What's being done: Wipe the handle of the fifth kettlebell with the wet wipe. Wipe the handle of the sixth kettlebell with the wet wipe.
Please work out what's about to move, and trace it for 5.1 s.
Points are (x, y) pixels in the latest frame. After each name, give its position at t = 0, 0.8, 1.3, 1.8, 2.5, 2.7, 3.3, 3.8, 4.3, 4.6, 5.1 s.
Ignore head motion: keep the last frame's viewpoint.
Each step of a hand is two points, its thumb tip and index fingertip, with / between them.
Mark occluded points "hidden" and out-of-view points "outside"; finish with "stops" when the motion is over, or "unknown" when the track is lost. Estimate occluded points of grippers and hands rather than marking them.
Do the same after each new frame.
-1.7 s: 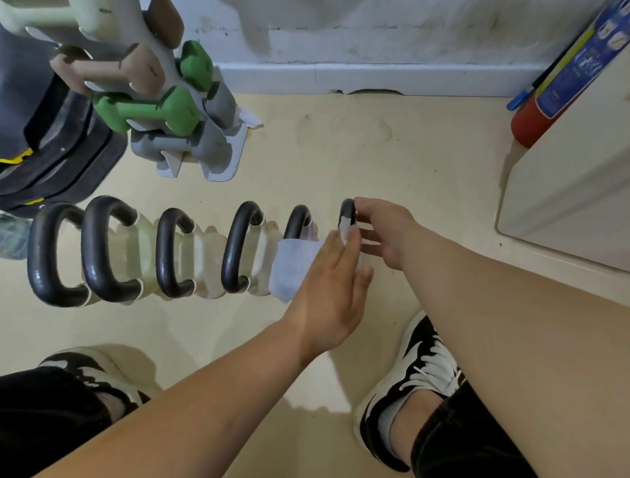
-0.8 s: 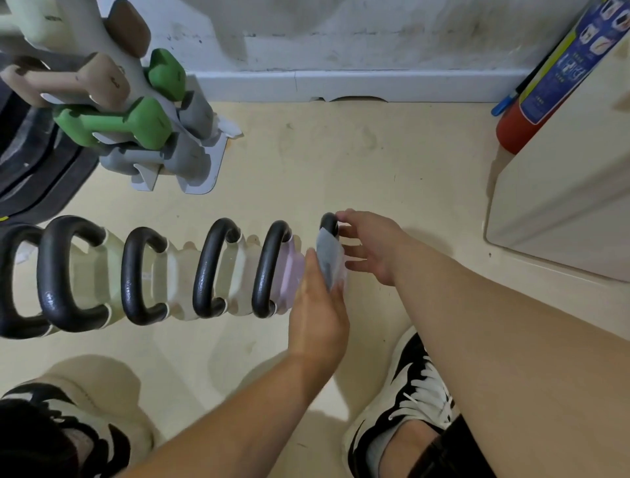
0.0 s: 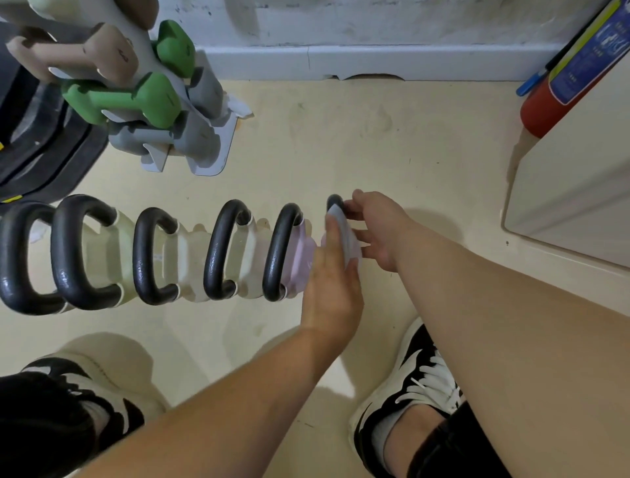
white wet wipe: (344, 235) (332, 235) (327, 254) (330, 251) (347, 204) (328, 237) (313, 324) (339, 219) (332, 207) (329, 219) (324, 237)
left hand: (350, 249)/(330, 215) (351, 266)/(337, 219) (340, 203)/(345, 205) (337, 294)/(320, 242) (344, 215)/(340, 194) (337, 263)/(333, 216) (299, 308)/(314, 275) (335, 244)/(298, 169) (274, 272)/(274, 228) (261, 277)/(274, 245) (269, 298)/(282, 271)
right hand: (355, 201)/(338, 210) (360, 204)/(338, 213) (356, 206)/(340, 207) (356, 211)/(336, 217) (362, 212)/(340, 218) (361, 212)/(339, 221) (360, 224)/(352, 229) (341, 202)/(334, 209) (307, 253)/(312, 226) (313, 203)/(315, 216) (307, 318)/(308, 279)

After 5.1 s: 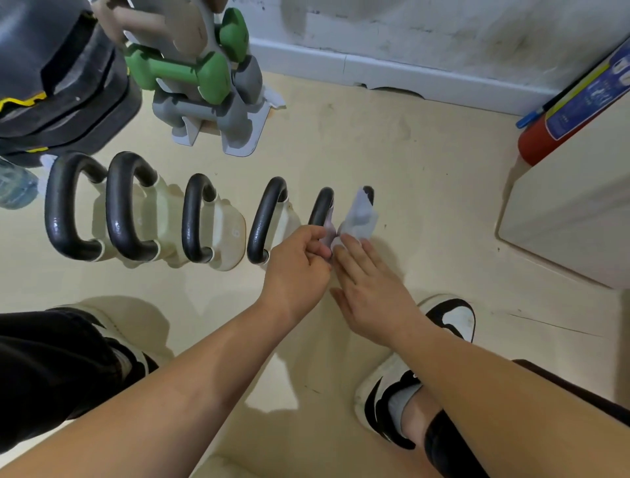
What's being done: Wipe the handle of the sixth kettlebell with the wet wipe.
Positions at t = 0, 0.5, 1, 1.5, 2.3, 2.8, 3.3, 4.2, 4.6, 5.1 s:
white wet wipe: (358, 219) (348, 186) (362, 218) (355, 199) (358, 220) (343, 221) (310, 198) (312, 194) (303, 234) (273, 184)
left hand: (312, 262)/(332, 238) (315, 274)/(332, 249) (314, 281)/(328, 257) (318, 278)/(334, 252) (304, 285)/(322, 271) (293, 276)/(305, 257) (270, 274)/(277, 256) (263, 282)/(276, 274) (248, 281)/(261, 269) (220, 269)/(231, 253)
right hand: (337, 287)/(338, 255) (359, 185)/(353, 190) (339, 287)/(340, 251) (360, 185)/(350, 195) (341, 281)/(344, 243) (347, 269)/(353, 258) (332, 185)/(325, 159) (301, 222)/(301, 214) (304, 278)/(296, 276) (249, 194)/(245, 196)

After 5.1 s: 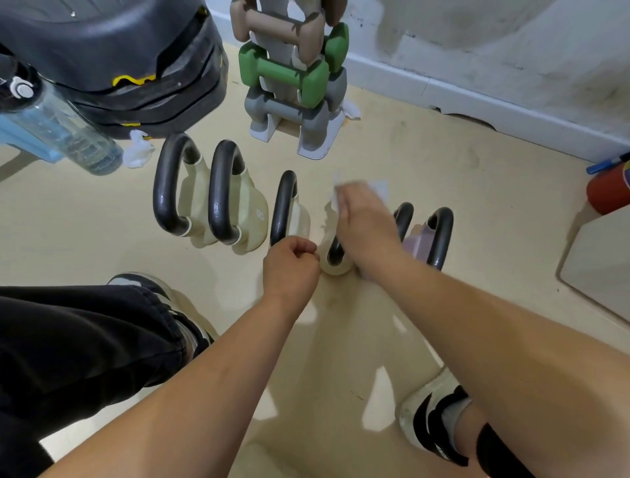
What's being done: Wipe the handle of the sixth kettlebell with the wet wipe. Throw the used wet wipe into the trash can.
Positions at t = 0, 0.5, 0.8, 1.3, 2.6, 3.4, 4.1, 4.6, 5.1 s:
white wet wipe: (372, 192) (342, 187) (350, 224) (356, 187) (302, 204) (378, 294) (449, 261) (486, 263) outside
left hand: (309, 264)/(319, 251) (308, 261)/(321, 250) (308, 260)/(317, 251) (305, 264)/(315, 253) (287, 204)/(288, 191) (362, 285)/(372, 273) (441, 243)/(444, 243) (478, 244)/(486, 249) outside
right hand: (350, 199)/(339, 199) (344, 195)/(341, 192) (318, 283)/(320, 248) (343, 196)/(340, 189) (324, 191)/(314, 201) (411, 264)/(405, 282) (460, 281)/(457, 287) (538, 217)/(523, 224) outside

